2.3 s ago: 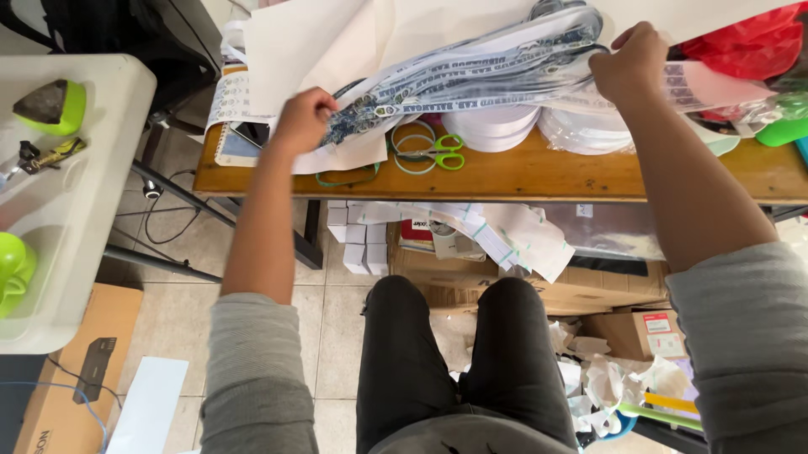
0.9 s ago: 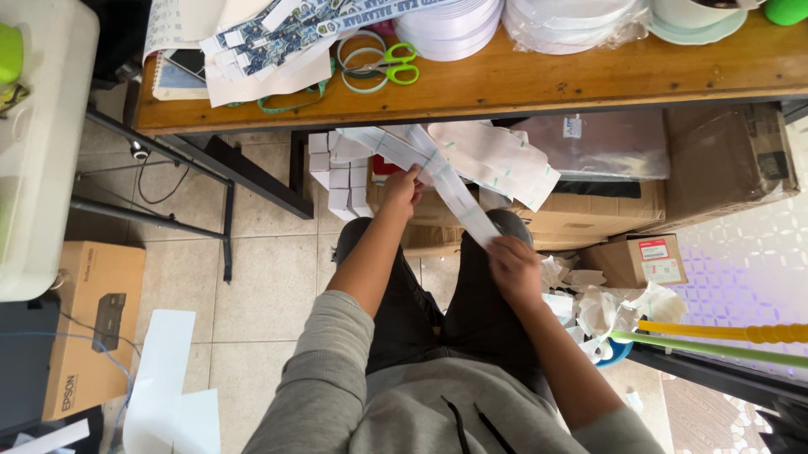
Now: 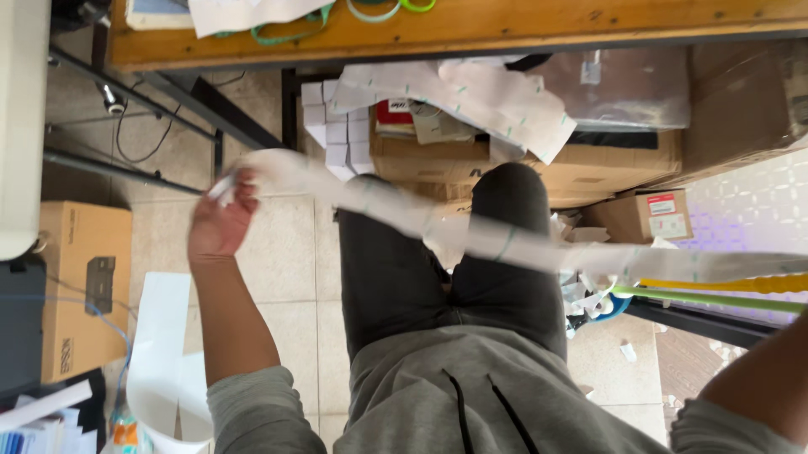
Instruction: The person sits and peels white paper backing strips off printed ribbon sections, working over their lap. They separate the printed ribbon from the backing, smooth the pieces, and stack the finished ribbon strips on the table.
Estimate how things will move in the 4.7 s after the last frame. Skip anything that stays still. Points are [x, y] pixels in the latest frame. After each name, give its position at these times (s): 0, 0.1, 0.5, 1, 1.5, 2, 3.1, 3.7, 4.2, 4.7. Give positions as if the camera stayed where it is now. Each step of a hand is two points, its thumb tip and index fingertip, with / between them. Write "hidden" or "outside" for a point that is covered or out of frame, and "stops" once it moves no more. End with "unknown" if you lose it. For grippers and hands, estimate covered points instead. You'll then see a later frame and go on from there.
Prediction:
pair of printed ribbon strips: [486, 240] [512, 199] [491, 188] [528, 251] [508, 250] [513, 215] [502, 223] [520, 242] [485, 223] [488, 213]
left hand: [230, 188]/[245, 156] [290, 210]/[295, 177] [433, 183]/[430, 197] [465, 237]/[447, 209] [505, 242]/[500, 234] [482, 229]/[478, 226] [407, 193]/[407, 187] [496, 247]/[483, 241] [407, 228]/[402, 205] [472, 227]/[474, 203]
right hand: [772, 247]/[803, 238] [752, 230]/[790, 213] [468, 225]/[477, 195] [561, 249]/[564, 243] [506, 231]/[511, 203] [536, 201]/[542, 178] [503, 233]/[533, 198] [542, 236]/[537, 228] [615, 243]/[617, 240] [494, 215]/[503, 216]

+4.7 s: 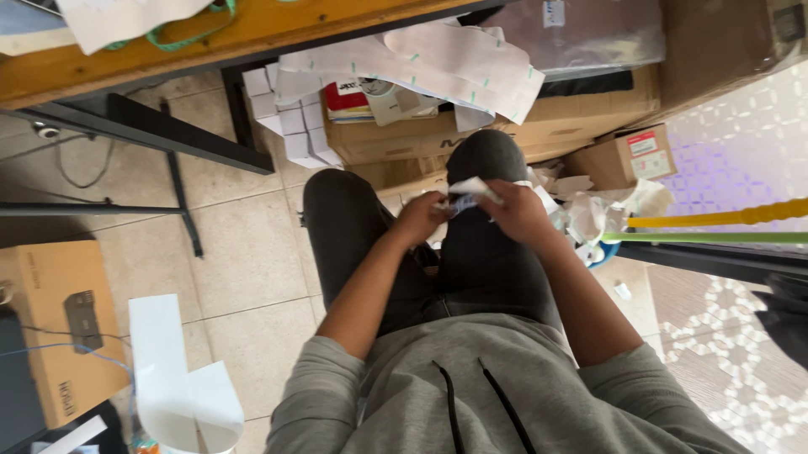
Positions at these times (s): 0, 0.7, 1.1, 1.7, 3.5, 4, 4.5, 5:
pair of printed ribbon strips: [473, 195] [493, 212] [481, 210] [397, 224] [423, 217] [436, 214] [429, 214] [441, 215]
torn white backing paper scrap: hidden hidden hidden hidden [521, 242] [644, 191] [644, 170] [657, 166]
left hand: [458, 213]/[457, 188] [431, 234]/[442, 226] [396, 230]/[402, 227] [281, 261]/[269, 235] [481, 244]/[472, 187] [400, 233]/[397, 218] [418, 230]/[412, 228] [426, 232]/[422, 226]
right hand: [479, 198]/[489, 196] [544, 180]/[547, 204] [567, 183]/[562, 194] [449, 232]/[468, 195] [521, 229]/[517, 204] [630, 197]/[645, 186] [620, 187]/[672, 149] [663, 185]/[682, 149]

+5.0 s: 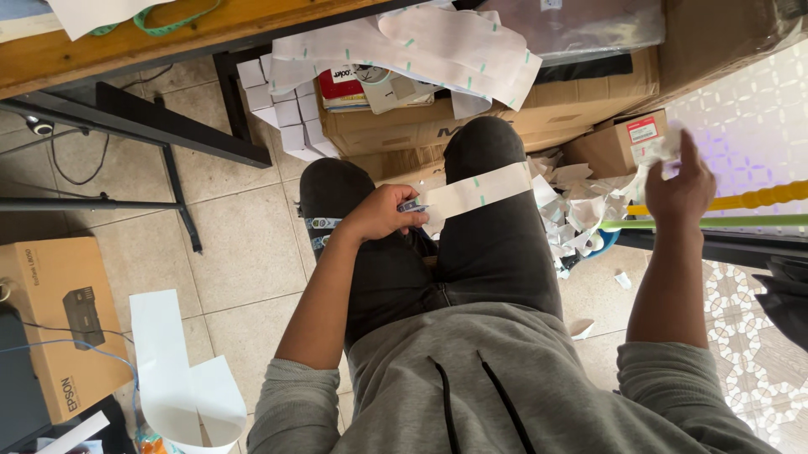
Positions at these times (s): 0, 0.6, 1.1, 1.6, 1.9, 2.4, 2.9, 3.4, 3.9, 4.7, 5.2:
pair of printed ribbon strips: [442, 202] [445, 201] [443, 220] [447, 212] [456, 209] [430, 209] [435, 205] [441, 214] [444, 216] [426, 220] [420, 211]
torn white backing paper scrap: hidden hidden hidden [509, 194] [580, 179] hidden hidden hidden hidden hidden hidden
left hand: [428, 219]/[422, 214] [432, 220]/[430, 212] [436, 223]/[442, 211] [424, 227]/[430, 226] [383, 236]/[387, 237] [338, 246]/[334, 244] [454, 234]/[442, 180] [423, 219]/[423, 208] [428, 219]/[430, 205] [395, 226]/[406, 207] [388, 229]/[395, 211]
right hand: [665, 168]/[685, 130] [567, 178]/[576, 152] [474, 196]/[470, 184] [518, 178]/[510, 175] [633, 154]/[627, 157] [666, 191]/[693, 188] [455, 214]/[460, 177] [582, 151]/[577, 152] [508, 199]/[540, 163] [472, 209]/[467, 180] [483, 184]/[474, 179]

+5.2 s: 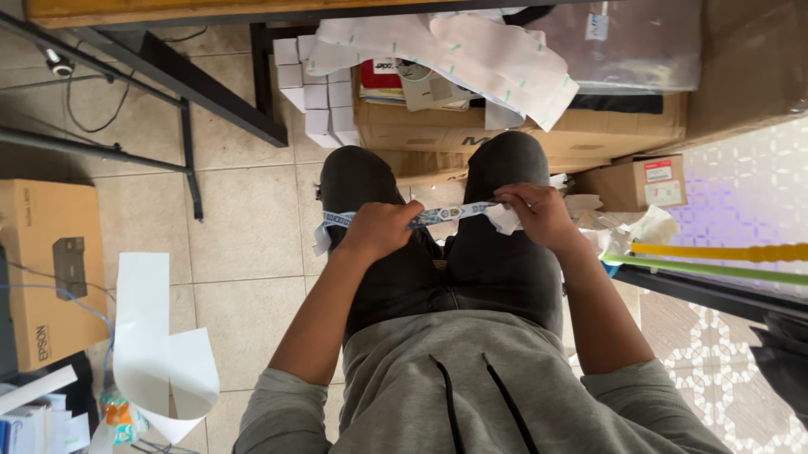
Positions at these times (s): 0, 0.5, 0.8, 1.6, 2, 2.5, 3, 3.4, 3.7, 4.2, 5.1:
pair of printed ribbon strips: [442, 214] [450, 220] [422, 182] [442, 194] [460, 195] [458, 208] [449, 207] [439, 208] [449, 203] [484, 230] [417, 221]
torn white backing paper scrap: [502, 218] [538, 223] [648, 219] hidden hidden hidden hidden hidden hidden hidden hidden
torn white backing paper scrap: hidden hidden hidden [518, 223] [652, 211] hidden hidden hidden hidden hidden hidden
torn white backing paper scrap: hidden hidden hidden hidden hidden hidden hidden hidden [578, 187] [615, 198] [698, 227]
left hand: [407, 227]/[417, 211] [388, 218]/[399, 204] [352, 223]/[342, 208] [399, 209]/[392, 195] [384, 209]/[380, 197] [387, 242]/[371, 219] [348, 232]/[339, 231] [351, 242]/[334, 212] [482, 227]/[463, 180] [482, 241]/[456, 244] [417, 235]/[399, 231]
right hand: [508, 197]/[499, 191] [602, 209]/[591, 203] [666, 235]/[671, 223] [500, 208]/[495, 188] [690, 219]/[680, 203] [581, 210]/[614, 186] [612, 191]/[615, 196] [576, 224]/[602, 189] [542, 181]/[540, 168] [584, 203]/[579, 203] [660, 220]/[684, 231]

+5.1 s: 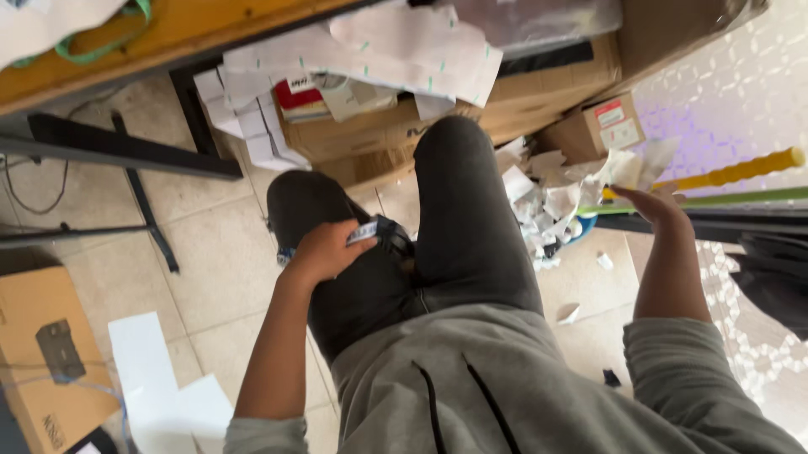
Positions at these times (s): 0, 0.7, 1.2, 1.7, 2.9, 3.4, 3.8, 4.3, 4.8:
pair of printed ribbon strips: [361, 233] [428, 242] [348, 262] [411, 247] [356, 262] [401, 255] [401, 255] [401, 255] [365, 247]
left hand: [373, 243]/[357, 242] [439, 249]/[427, 261] [467, 222]/[452, 178] [350, 159]/[360, 162] [468, 253]/[478, 234] [457, 276]/[465, 261] [386, 245]/[385, 206] [265, 266]/[255, 230] [297, 256]/[291, 251]
right hand: [618, 163]/[646, 168] [519, 135]/[507, 127] [446, 210]/[457, 160] [475, 197]/[466, 179] [496, 227]/[479, 224] [518, 264]/[501, 236] [597, 203]/[595, 187] [623, 180]/[654, 147] [455, 221]/[440, 208]

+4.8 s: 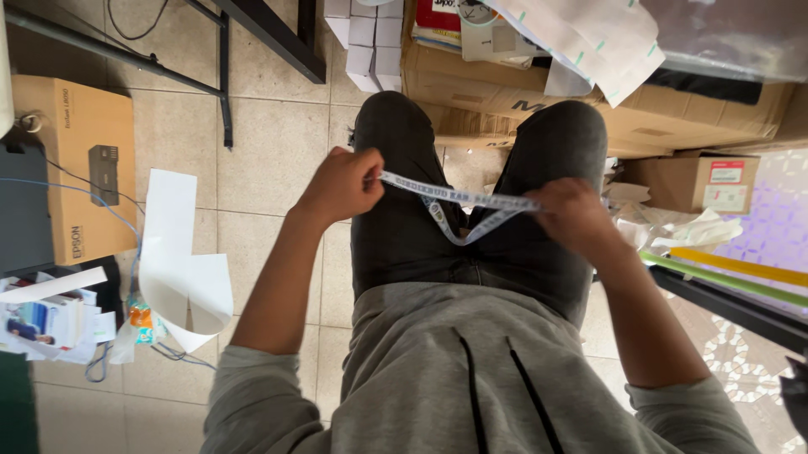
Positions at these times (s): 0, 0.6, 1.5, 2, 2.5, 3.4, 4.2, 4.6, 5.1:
pair of printed ribbon strips: [457, 202] [478, 195] [482, 190] [489, 190] [472, 186] [557, 76] outside outside outside
left hand: [376, 183]/[373, 176] [384, 186]/[387, 152] [365, 167]/[358, 166] [333, 157]/[332, 156] [375, 150]/[369, 134] [518, 74]/[516, 81] [461, 85]/[483, 104] outside outside
right hand: [536, 214]/[527, 196] [633, 209]/[638, 186] [635, 222]/[645, 229] [663, 221]/[670, 228] [625, 180]/[652, 159] [596, 27]/[582, 25] outside outside outside

